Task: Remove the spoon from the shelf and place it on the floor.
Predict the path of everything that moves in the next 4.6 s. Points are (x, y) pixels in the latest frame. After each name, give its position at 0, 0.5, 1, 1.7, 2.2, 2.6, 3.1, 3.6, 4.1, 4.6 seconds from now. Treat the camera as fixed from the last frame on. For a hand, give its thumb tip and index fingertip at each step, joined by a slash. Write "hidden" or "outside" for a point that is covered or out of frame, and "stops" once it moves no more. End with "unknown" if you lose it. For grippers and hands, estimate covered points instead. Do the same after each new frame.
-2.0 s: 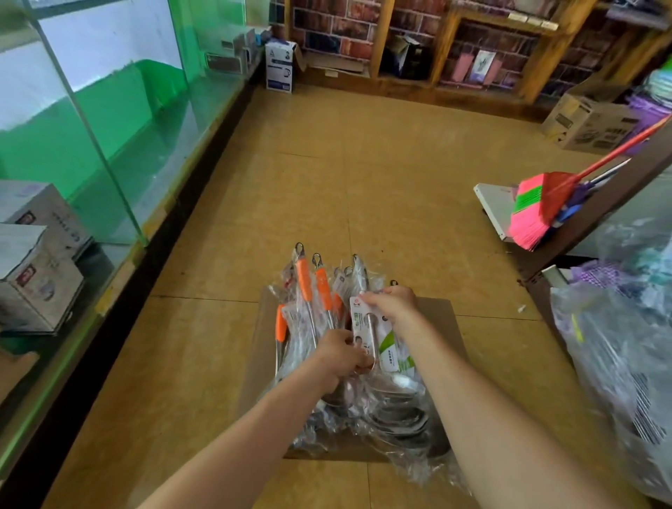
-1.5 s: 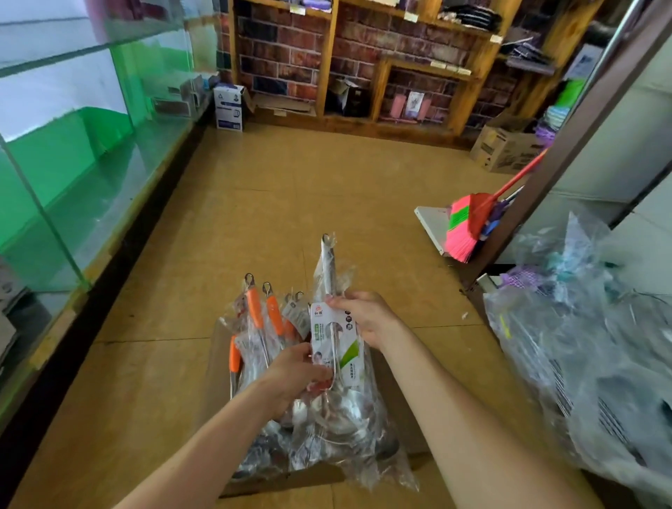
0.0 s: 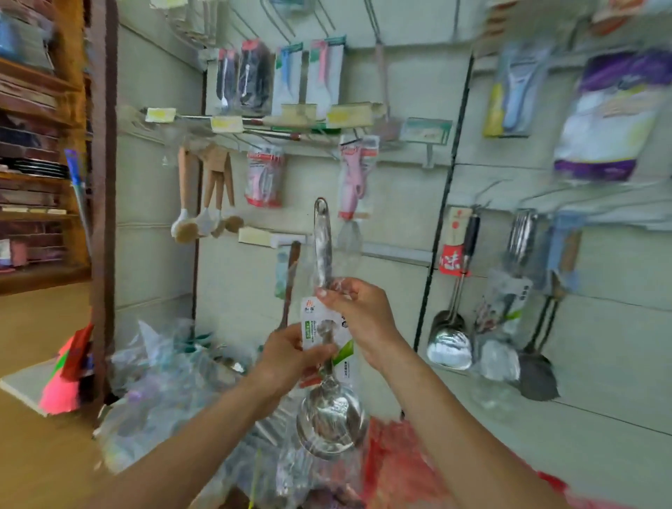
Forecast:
steel ladle with card label in plastic wrap: (327, 334) (572, 335) (655, 339) (623, 323) (595, 311) (595, 306) (586, 301) stops
left hand: (334, 351)/(331, 349) (576, 343)/(581, 343) (660, 349)/(659, 348) (629, 336)/(630, 332) (600, 318)/(602, 315) (613, 331)/(596, 313) (538, 295)/(524, 281) (317, 245)/(291, 215) outside outside
right hand: (318, 291)/(321, 294) (576, 287)/(577, 286) (666, 296)/(665, 294) (626, 288)/(625, 288) (598, 280)/(598, 280) (598, 279)/(607, 273) (545, 277)/(537, 267) (345, 241)/(350, 214) outside/(12, 263) outside

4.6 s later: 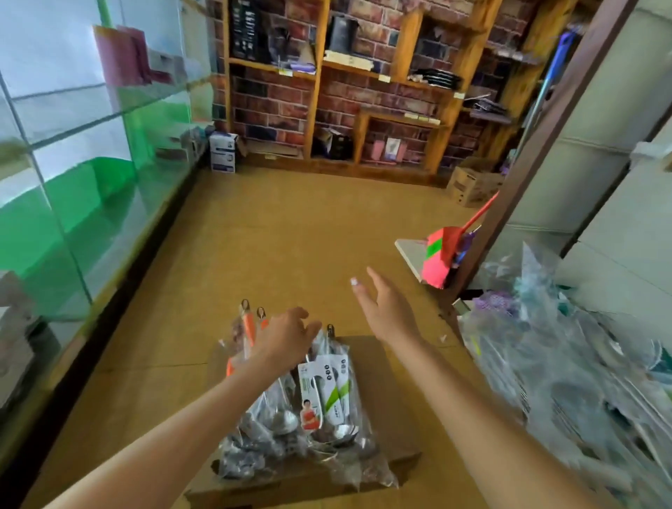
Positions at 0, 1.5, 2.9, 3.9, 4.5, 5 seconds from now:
steel ladle with card label: (317, 394) (358, 337) hidden hidden hidden hidden
left hand: (320, 319)/(309, 318) (361, 331)/(363, 337) unknown
right hand: (354, 280)/(368, 265) (359, 279)/(359, 288) unknown

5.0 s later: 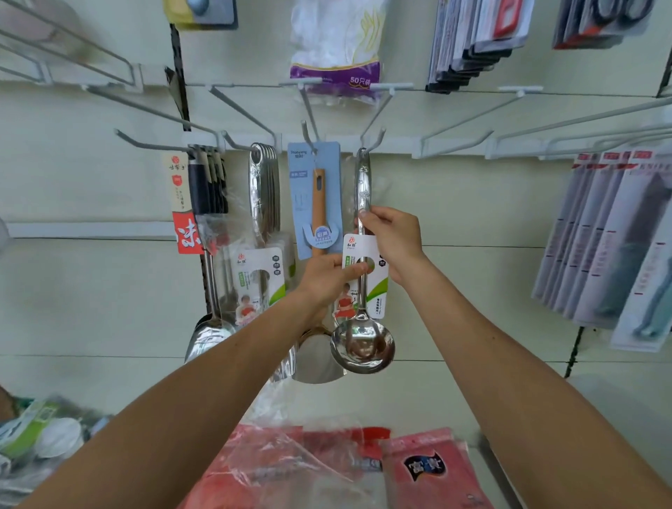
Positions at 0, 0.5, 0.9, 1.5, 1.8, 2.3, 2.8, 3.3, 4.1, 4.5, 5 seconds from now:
left hand: (367, 268)/(367, 268) (357, 291)/(351, 267) (128, 345)/(120, 309) unknown
right hand: (362, 214)/(358, 217) (364, 217)/(371, 213) (154, 280)/(162, 265) unknown

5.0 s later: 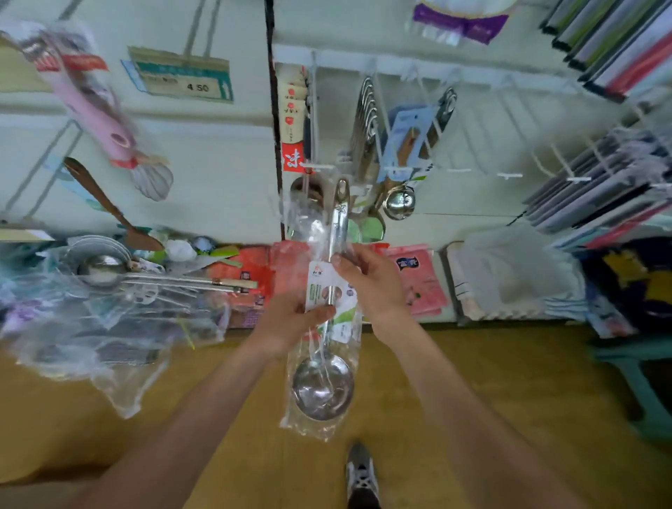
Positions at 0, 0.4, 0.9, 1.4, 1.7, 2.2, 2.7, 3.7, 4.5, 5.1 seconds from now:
steel ladle with card label in plastic wrap: (331, 304) (427, 293) (452, 271) (447, 277) (447, 276) (434, 245) (417, 191) (410, 176) stops
left hand: (335, 309)/(335, 309) (435, 296)/(435, 294) (462, 274)/(468, 271) (462, 280)/(466, 277) (462, 279)/(464, 277) (449, 247)/(444, 249) (433, 195)/(419, 194) (77, 331)/(39, 314) outside outside
right hand: (333, 259)/(332, 257) (444, 259)/(445, 250) (471, 239)/(471, 228) (466, 245)/(467, 234) (469, 244)/(465, 235) (460, 207)/(457, 203) (441, 160)/(448, 163) (122, 311)/(131, 273) outside outside

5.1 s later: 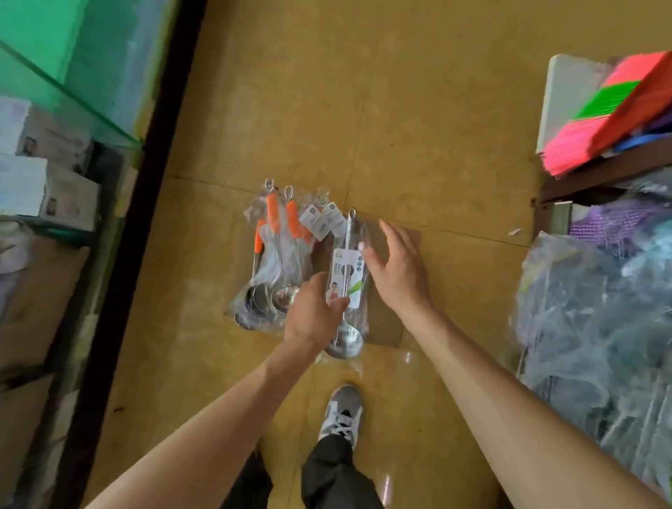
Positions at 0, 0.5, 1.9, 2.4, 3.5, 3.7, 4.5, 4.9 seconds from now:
steel ladle with card label in plastic wrap: (345, 283) (348, 280) outside hidden hidden hidden outside outside
left hand: (345, 294)/(326, 277) (354, 285)/(333, 277) outside unknown
right hand: (364, 244)/(384, 222) (346, 255)/(370, 240) outside unknown

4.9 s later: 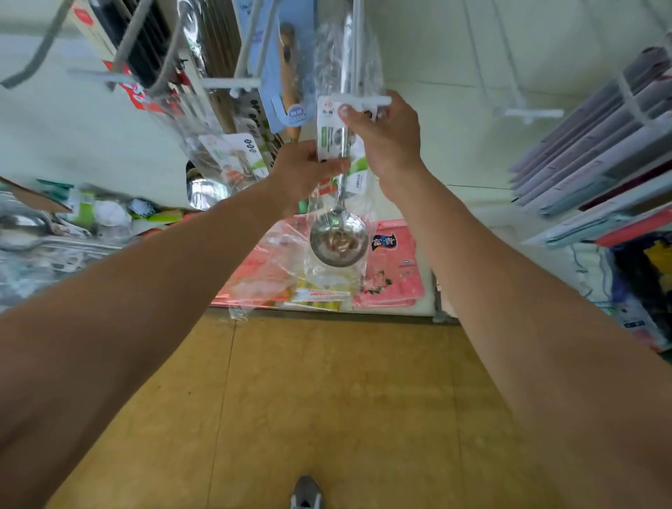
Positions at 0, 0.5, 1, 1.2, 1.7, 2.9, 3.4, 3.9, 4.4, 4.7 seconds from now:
steel ladle with card label in plastic wrap: (343, 152) (345, 139) (349, 129) (349, 129) (349, 129) hidden hidden hidden hidden hidden
left hand: (347, 169)/(342, 163) (345, 161)/(341, 149) (312, 177)/(294, 152) (239, 213)/(228, 193) outside outside outside outside outside outside
right hand: (343, 115)/(357, 113) (347, 112)/(362, 106) (345, 146)/(374, 129) (281, 209)/(294, 200) outside outside outside outside outside outside

